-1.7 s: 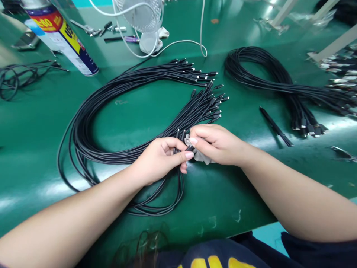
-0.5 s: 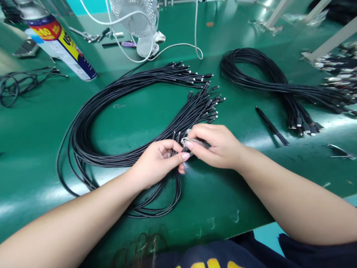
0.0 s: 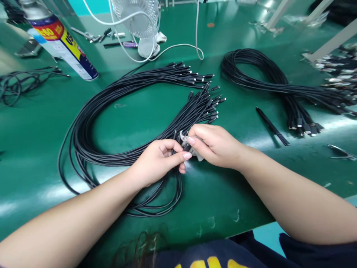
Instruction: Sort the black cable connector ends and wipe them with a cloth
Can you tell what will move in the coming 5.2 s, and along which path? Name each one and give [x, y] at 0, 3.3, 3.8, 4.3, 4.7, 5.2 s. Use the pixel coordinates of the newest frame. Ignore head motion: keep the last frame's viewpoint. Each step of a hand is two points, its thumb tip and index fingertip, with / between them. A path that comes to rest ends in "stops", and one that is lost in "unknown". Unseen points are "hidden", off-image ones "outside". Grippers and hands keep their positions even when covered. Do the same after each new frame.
grey wiping cloth: [191, 147] [188, 139] [189, 142] [186, 140] [190, 143] [193, 142]
small bunch of black cables: [157, 211] [171, 177] [172, 188] [155, 221] [157, 213] [154, 213]
left hand: [199, 154]/[186, 158] [189, 162]/[170, 155] [191, 165]/[171, 157] [192, 165]/[171, 158] [198, 161]/[191, 155] [196, 152]/[187, 160]

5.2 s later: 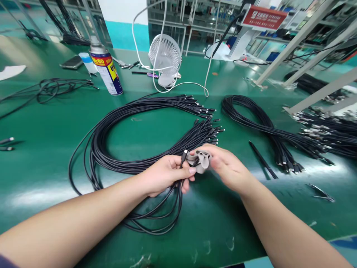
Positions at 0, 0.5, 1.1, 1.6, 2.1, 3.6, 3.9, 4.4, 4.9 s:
grey wiping cloth: [200, 161] [206, 176] [198, 151] [198, 176] [198, 169] [200, 166] [199, 165] [197, 164] [192, 161]
right hand: [212, 152]/[197, 160] [194, 162]/[204, 167] [211, 149]/[196, 148] [194, 163]/[197, 168] [195, 160]/[199, 167] [196, 167]/[198, 163] [198, 157]/[200, 164] [197, 153]/[200, 161] [196, 152]/[196, 157]

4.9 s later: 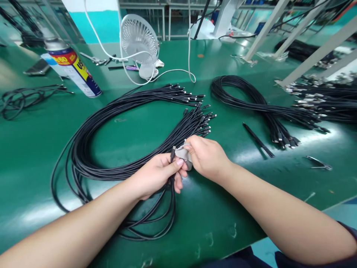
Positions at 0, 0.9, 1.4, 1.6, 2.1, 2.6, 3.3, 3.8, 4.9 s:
grey wiping cloth: [184, 155] [195, 152] [193, 157] [193, 160] [189, 161] [187, 149] [193, 158] [190, 156] [189, 157]
left hand: [190, 159]/[186, 171] [187, 161]/[180, 172] [190, 160]/[182, 163] [191, 162]/[184, 167] [188, 159]/[183, 170] [189, 158]/[180, 170] [190, 163]/[183, 171] [192, 166]/[186, 173] [192, 169]/[182, 178]
right hand: [187, 145]/[188, 151] [191, 140]/[188, 146] [185, 153]/[189, 154] [183, 157]/[189, 157] [181, 157]/[187, 159] [181, 157]/[191, 140] [182, 155]/[184, 156] [185, 149]/[187, 155] [178, 162]/[182, 160]

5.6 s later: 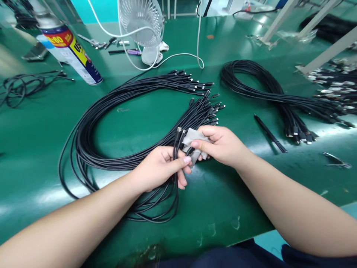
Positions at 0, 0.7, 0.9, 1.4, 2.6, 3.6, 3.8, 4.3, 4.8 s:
grey wiping cloth: [195, 143] [197, 156] [200, 153] [203, 154] [199, 155] [202, 147] [195, 145] [196, 139] [196, 150]
left hand: [198, 159]/[188, 167] [198, 166]/[191, 173] [197, 166]/[191, 173] [198, 163]/[190, 172] [192, 159]/[187, 175] [200, 161]/[193, 169] [203, 167]/[191, 174] [204, 167]/[187, 171] [202, 162]/[188, 167]
right hand: [187, 144]/[196, 147] [188, 161]/[192, 157] [189, 158]/[195, 157] [190, 150]/[204, 154] [192, 145]/[187, 155] [191, 147]/[194, 150] [187, 143]/[195, 150] [197, 134]/[200, 142] [190, 144]/[206, 155]

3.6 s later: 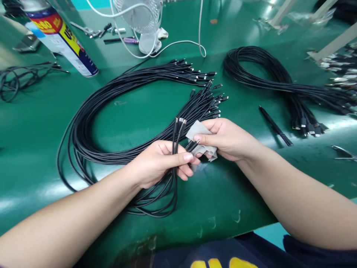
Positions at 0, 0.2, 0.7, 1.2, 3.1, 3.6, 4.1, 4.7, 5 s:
grey wiping cloth: [202, 139] [195, 139] [195, 132] [196, 143] [238, 103] [248, 110] [257, 116] stops
small bunch of black cables: [155, 209] [156, 210] [156, 210] [154, 209] [163, 216] stops
small bunch of black cables: hidden hidden hidden hidden hidden hidden [175, 142] [171, 151] [180, 161]
left hand: [199, 155]/[193, 163] [203, 161]/[190, 168] [203, 161]/[186, 165] [202, 156]/[187, 161] unknown
right hand: [190, 141]/[194, 144] [186, 136]/[195, 144] [197, 127]/[200, 135] [190, 137]/[206, 149] [246, 83]/[245, 97] unknown

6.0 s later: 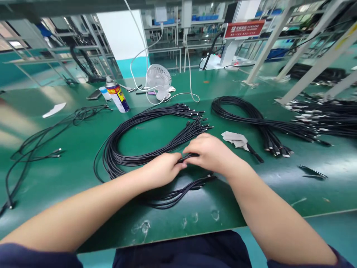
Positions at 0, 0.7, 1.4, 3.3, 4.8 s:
grey wiping cloth: [235, 139] [235, 139] [235, 139] [232, 138] [201, 128]
small bunch of black cables: [183, 159] [187, 152] [180, 154] [176, 155] [170, 146]
left hand: [185, 166]/[180, 171] [189, 155]/[186, 165] [186, 146]/[188, 157] [193, 149]/[190, 157] [186, 142]/[188, 145]
right hand: [185, 162]/[184, 158] [202, 126]/[183, 135] [192, 131]/[179, 140] [226, 132]/[230, 129] [184, 141]/[185, 144]

